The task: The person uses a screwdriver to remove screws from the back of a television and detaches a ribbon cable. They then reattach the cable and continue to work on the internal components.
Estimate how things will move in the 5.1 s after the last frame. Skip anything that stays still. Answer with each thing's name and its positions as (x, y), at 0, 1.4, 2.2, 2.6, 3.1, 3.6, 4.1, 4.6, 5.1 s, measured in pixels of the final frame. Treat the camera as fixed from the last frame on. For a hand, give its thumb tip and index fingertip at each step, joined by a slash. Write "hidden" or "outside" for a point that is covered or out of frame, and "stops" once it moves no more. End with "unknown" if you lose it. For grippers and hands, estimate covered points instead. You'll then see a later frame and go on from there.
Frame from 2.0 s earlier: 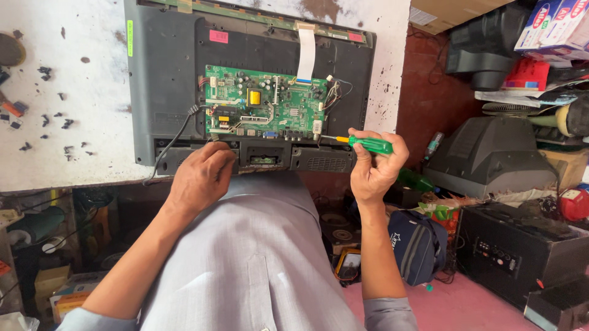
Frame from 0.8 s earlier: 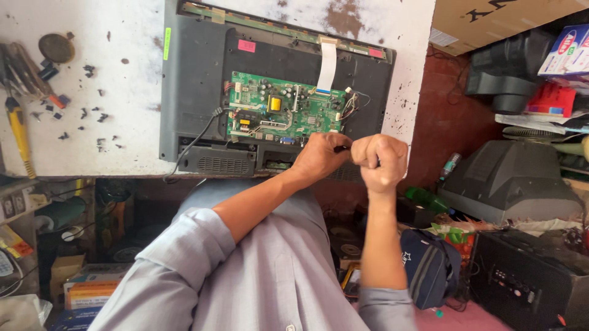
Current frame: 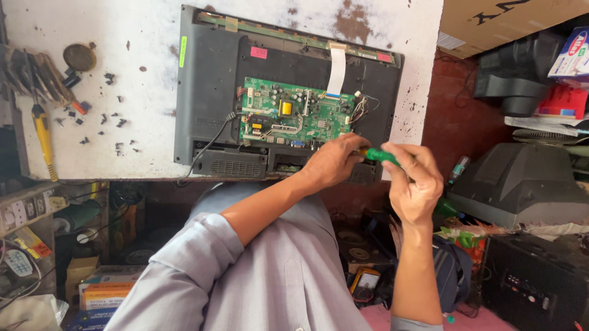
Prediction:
left hand: (359, 158)/(366, 146) (341, 154)/(345, 141) (341, 153)/(345, 144) (328, 153)/(336, 135) (316, 152)/(320, 144) (310, 153)/(314, 146) (270, 156)/(273, 151) (257, 160)/(261, 154) (241, 166)/(246, 156)
right hand: (385, 161)/(389, 142) (358, 147)/(366, 140) (382, 157)/(397, 139) (387, 156)/(405, 147) (389, 151)/(401, 164) (379, 149)/(392, 157) (387, 147)/(397, 164) (376, 150)/(394, 156) (374, 163)/(385, 163)

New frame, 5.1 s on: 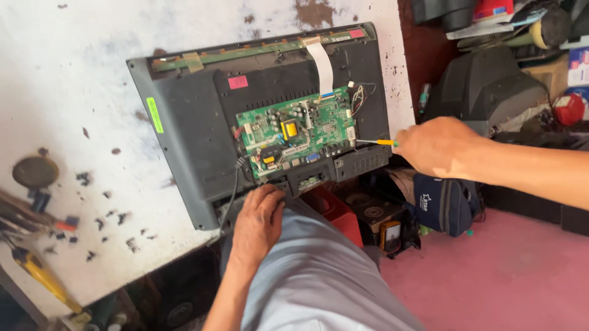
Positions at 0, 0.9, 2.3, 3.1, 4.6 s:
green and yellow screwdriver: (390, 143) (382, 150) (382, 151) (419, 115) (402, 144)
thin wire cable with white connector: (357, 97) (357, 97) (357, 97) (357, 97) (372, 108)
left hand: (281, 205)/(282, 194) (273, 206)/(274, 195) (277, 219)/(279, 199) (272, 205)/(260, 181) (308, 189)/(302, 173)
right hand: (398, 149)/(407, 146) (382, 147)/(394, 160) (388, 154)/(404, 154) (419, 128)/(425, 116) (369, 108)/(369, 104)

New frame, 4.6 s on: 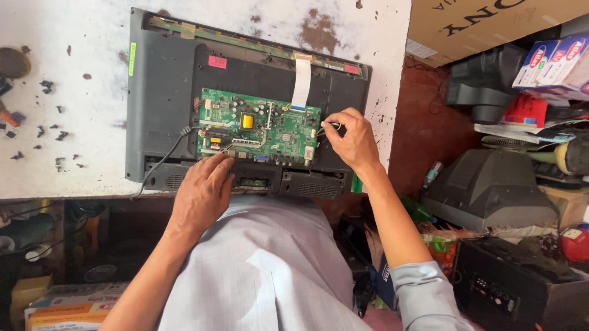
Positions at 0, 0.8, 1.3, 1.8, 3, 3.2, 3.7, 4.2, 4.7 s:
right hand: (325, 125)/(327, 122) (323, 120)/(326, 120) (334, 124)/(332, 120) (339, 125)/(338, 124) (327, 124)/(330, 126) stops

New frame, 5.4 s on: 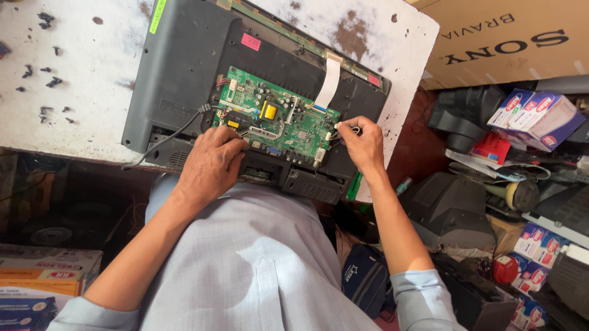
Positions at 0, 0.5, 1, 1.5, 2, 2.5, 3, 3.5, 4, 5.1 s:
thin wire cable with white connector: (341, 130) (355, 126) (348, 132) (348, 132) (348, 133) (359, 139) (359, 140) (350, 134) stops
left hand: (241, 157)/(246, 146) (338, 156)/(348, 125) (341, 172)/(348, 152) (338, 174)/(352, 158) stops
right hand: (340, 124)/(340, 128) (363, 119)/(360, 120) (351, 123)/(350, 125) (352, 123)/(353, 127) (355, 126)/(354, 128) (367, 134)/(367, 132) (368, 136)/(367, 134) (355, 125)/(355, 127) (352, 124)/(352, 127) (350, 122)/(352, 127)

